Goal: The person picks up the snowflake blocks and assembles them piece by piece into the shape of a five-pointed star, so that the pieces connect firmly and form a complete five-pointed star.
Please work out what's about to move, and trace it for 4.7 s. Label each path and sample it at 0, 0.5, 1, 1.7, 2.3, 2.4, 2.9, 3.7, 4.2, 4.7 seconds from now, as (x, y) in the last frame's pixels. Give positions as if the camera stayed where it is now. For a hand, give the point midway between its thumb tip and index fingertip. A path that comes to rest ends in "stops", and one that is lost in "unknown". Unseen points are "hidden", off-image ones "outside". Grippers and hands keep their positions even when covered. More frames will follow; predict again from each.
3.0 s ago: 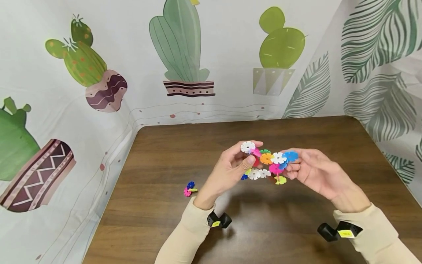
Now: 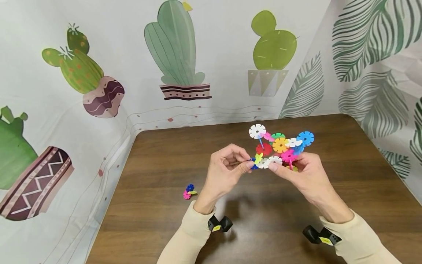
large multicolored snowflake block assembly: (279, 148) (272, 150) (261, 159) (257, 161) (257, 161) (257, 161) (253, 162) (251, 163) (242, 162) (203, 161)
left hand: (253, 163) (251, 153) (256, 150) (254, 152) (250, 156) (249, 157) (244, 157) (242, 157) (233, 158) (194, 157)
right hand: (272, 159) (268, 162) (263, 172) (268, 154) (271, 158) (271, 158) (270, 162) (266, 162) (263, 160) (264, 155)

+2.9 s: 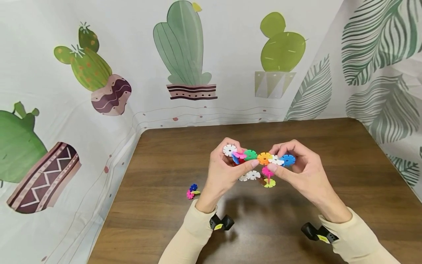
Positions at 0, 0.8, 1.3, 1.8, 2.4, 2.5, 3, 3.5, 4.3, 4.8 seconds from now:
large multicolored snowflake block assembly: (259, 164) (257, 164) (248, 164) (209, 162) (231, 167) (239, 168) (256, 161) (270, 156) (280, 153) (282, 155)
small blue, yellow and pink snowflake block cluster: (193, 192) (193, 192) (193, 192) (193, 192) (193, 192) (193, 192) (193, 192) (198, 190) (203, 187) (231, 174)
left hand: (251, 158) (248, 158) (239, 159) (200, 157) (222, 160) (231, 161) (241, 154) (214, 176) (207, 188) (235, 174)
right hand: (276, 164) (273, 164) (269, 162) (271, 157) (267, 165) (264, 167) (275, 165) (291, 160) (302, 155) (303, 156)

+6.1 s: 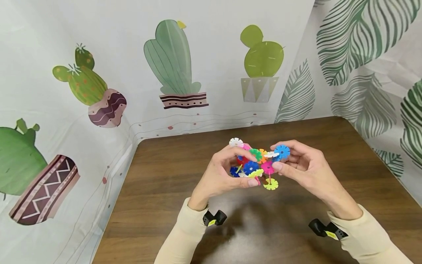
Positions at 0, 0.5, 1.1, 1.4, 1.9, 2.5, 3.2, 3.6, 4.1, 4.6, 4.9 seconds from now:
large multicolored snowflake block assembly: (259, 161) (258, 166) (253, 168) (253, 170) (252, 172) (257, 178) stops
small blue, yellow and pink snowflake block cluster: (254, 172) (253, 177) (256, 180) (267, 175) (284, 150) (283, 149) (273, 153) (270, 159) (269, 159) (268, 157) (266, 157)
left hand: (256, 171) (256, 177) (258, 182) (256, 177) (247, 166) (252, 169) (251, 165) stops
right hand: (274, 160) (270, 157) (262, 183) (273, 173) (290, 140) (277, 149) (268, 154) (266, 160) (265, 161) stops

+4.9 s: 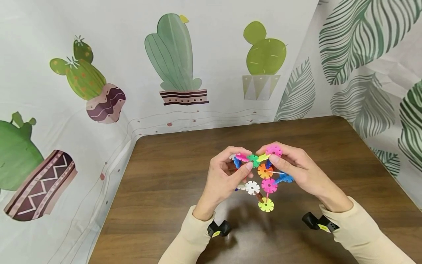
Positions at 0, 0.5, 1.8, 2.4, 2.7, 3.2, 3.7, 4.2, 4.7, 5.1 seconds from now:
large multicolored snowflake block assembly: (261, 177) (259, 176) (259, 173) (258, 170) (260, 170) (263, 171) (268, 171) (271, 170) (272, 170) (275, 169)
small blue, yellow and pink snowflake block cluster: (270, 155) (269, 156) (267, 154) (266, 156) (263, 155) (263, 154) (253, 147) (255, 145) (255, 144) (258, 143)
left hand: (253, 161) (252, 160) (251, 157) (247, 152) (246, 151) (274, 153) (260, 145) (261, 141) (261, 139) (263, 137)
right hand: (265, 158) (263, 160) (262, 156) (264, 165) (265, 165) (265, 165) (269, 162) (271, 161) (273, 158) (276, 154)

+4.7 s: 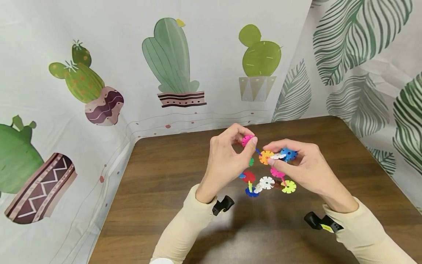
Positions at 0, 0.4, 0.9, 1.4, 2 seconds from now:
large multicolored snowflake block assembly: (267, 169) (270, 168) (273, 168) (274, 163) (275, 163)
small blue, yellow and pink snowflake block cluster: (251, 144) (253, 143) (254, 145) (260, 137) (261, 137)
left hand: (256, 140) (258, 138) (257, 140) (261, 130) (260, 137)
right hand: (269, 158) (271, 154) (273, 152) (276, 147) (277, 146)

